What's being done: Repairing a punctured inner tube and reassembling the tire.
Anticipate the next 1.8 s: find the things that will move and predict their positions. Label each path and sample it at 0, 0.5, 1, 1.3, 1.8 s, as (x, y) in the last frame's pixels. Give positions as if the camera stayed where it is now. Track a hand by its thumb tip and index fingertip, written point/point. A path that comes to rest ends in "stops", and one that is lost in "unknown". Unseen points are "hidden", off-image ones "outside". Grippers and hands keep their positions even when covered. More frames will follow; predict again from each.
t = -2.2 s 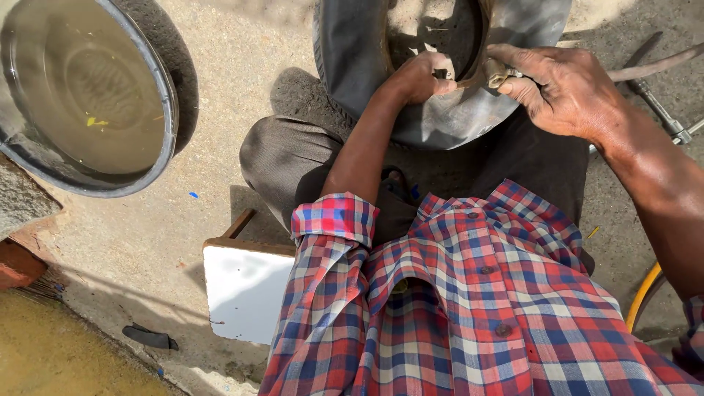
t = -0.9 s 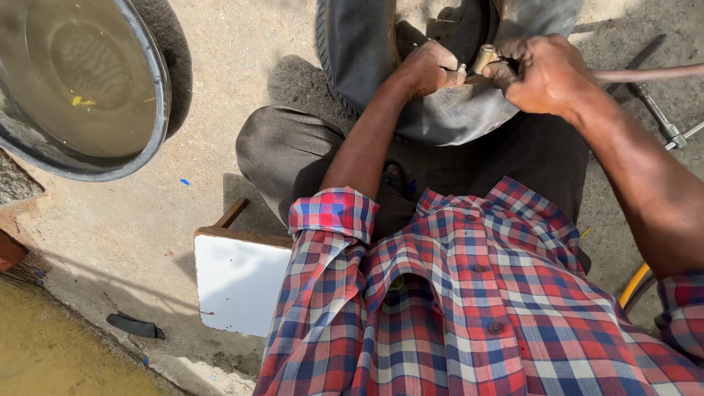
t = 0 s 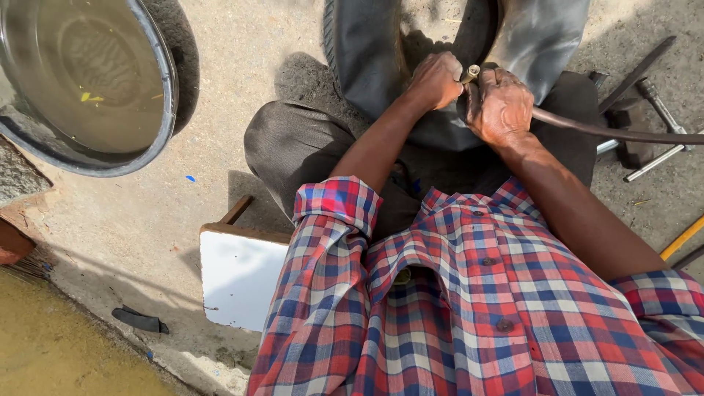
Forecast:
air hose with brass nozzle: (577, 126) (575, 125) (579, 117) (579, 114) (581, 109)
left hand: (464, 89)/(456, 77) (460, 87)/(455, 81) (457, 83)/(455, 85) (459, 82)/(456, 80) (461, 74)/(459, 74)
right hand: (469, 86)/(480, 79) (470, 86)/(481, 79) (476, 79)/(487, 78) (471, 80)/(487, 76) (478, 74)/(489, 73)

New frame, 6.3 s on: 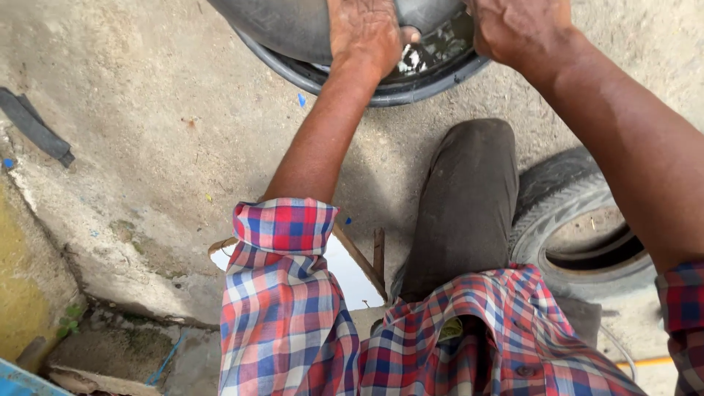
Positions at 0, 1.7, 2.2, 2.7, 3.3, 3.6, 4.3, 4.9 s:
black rubber inner tube: (330, 17) hidden outside outside outside outside outside outside
right hand: (481, 17)/(475, 5) (466, 67)/(469, 41) (566, 150)/(594, 125) (554, 139)/(578, 122) (563, 131)/(582, 118) (559, 133)/(575, 121) stops

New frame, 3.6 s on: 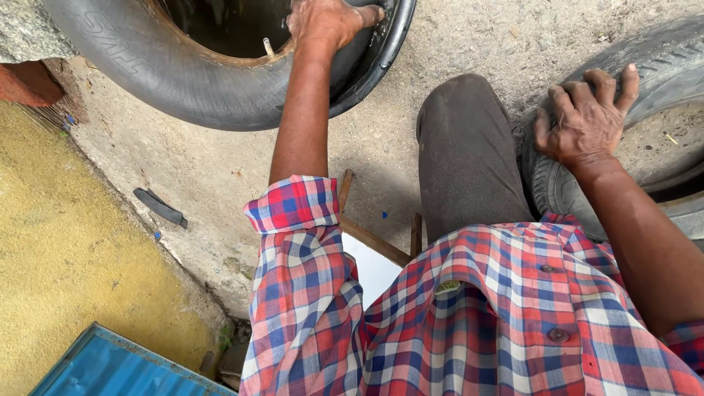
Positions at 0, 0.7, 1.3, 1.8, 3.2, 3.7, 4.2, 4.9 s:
black rubber inner tube: (209, 38) (208, 19) (207, 19) (206, 16) (278, 42) (221, 75) stops
left hand: (379, 22)/outside (365, 24)/outside (367, 23)/outside (367, 22)/outside (230, 144)/(190, 43) (233, 122)/(181, 33) (223, 107)/(190, 31) (223, 102)/(192, 24)
right hand: (542, 114)/(557, 97) (545, 112)/(554, 97) (543, 114)/(555, 99) (545, 115)/(556, 100) outside unknown

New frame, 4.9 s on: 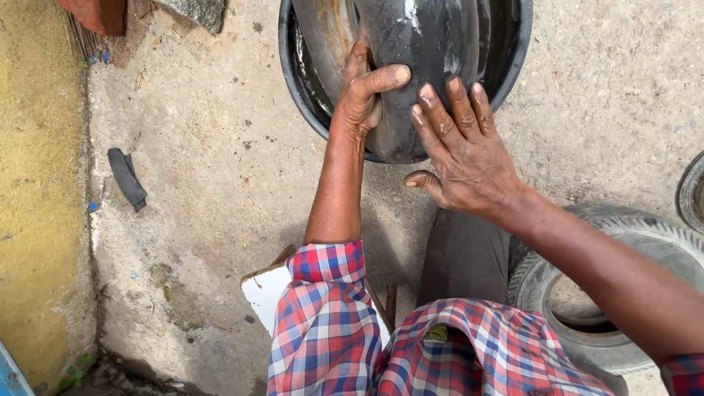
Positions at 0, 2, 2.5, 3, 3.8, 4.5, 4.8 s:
black rubber inner tube: (396, 61) outside outside outside outside outside outside
left hand: (398, 84)/(380, 11) (671, 34)/(633, 2) (661, 42)/(624, 9) (640, 38)/(605, 5) outside (601, 15)/outside (641, 12)/outside
right hand: (409, 171)/(423, 91) outside unknown

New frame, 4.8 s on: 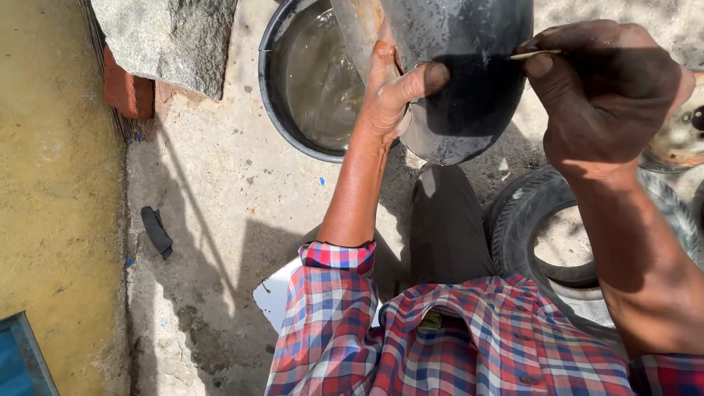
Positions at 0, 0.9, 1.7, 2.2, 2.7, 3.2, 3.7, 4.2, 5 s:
black rubber inner tube: (440, 61) (405, 78) (307, 97) (319, 104) (320, 107) (325, 109) (328, 109) (327, 114) (327, 115)
small wooden stick: (535, 54) hidden hidden hidden (372, 64) (369, 94) (368, 97) (368, 103) (380, 107)
left hand: (435, 85)/(418, 0) (396, 92)/(374, 15) (321, 141)/(293, 77) (316, 122)/(308, 76) (322, 123)/(303, 74) (331, 124)/(312, 68) (337, 125)/(316, 70) (344, 127)/(319, 69) (356, 130)/(328, 72)
right hand: (544, 69)/(558, 56) (528, 26)/(518, 25) (411, 133)/(414, 117) unknown

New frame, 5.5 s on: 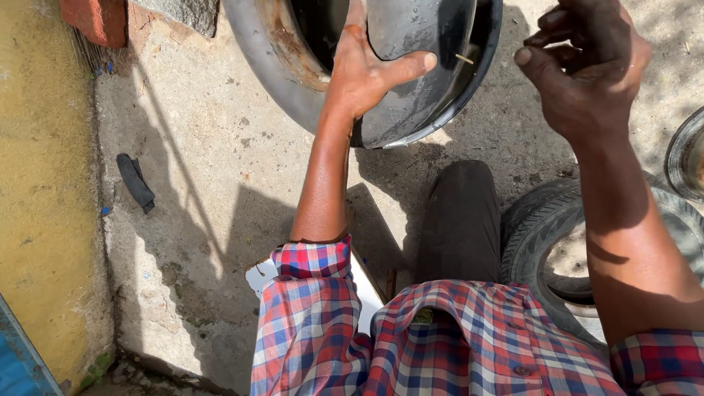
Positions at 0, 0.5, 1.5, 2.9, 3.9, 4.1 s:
black rubber inner tube: (352, 49) (358, 47) (347, 81) (357, 68) (367, 52) (356, 53)
left hand: (427, 67)/outside (404, 103)/(409, 20) (444, 100)/(424, 85) (427, 114)/(428, 54) (447, 122)/(438, 47) (432, 119)/(440, 46)
right hand: (519, 46)/(548, 6) (497, 104)/(502, 83) (466, 77)/(474, 82) (463, 85)/(471, 77) (453, 103)/(459, 53) (466, 78)/(473, 64)

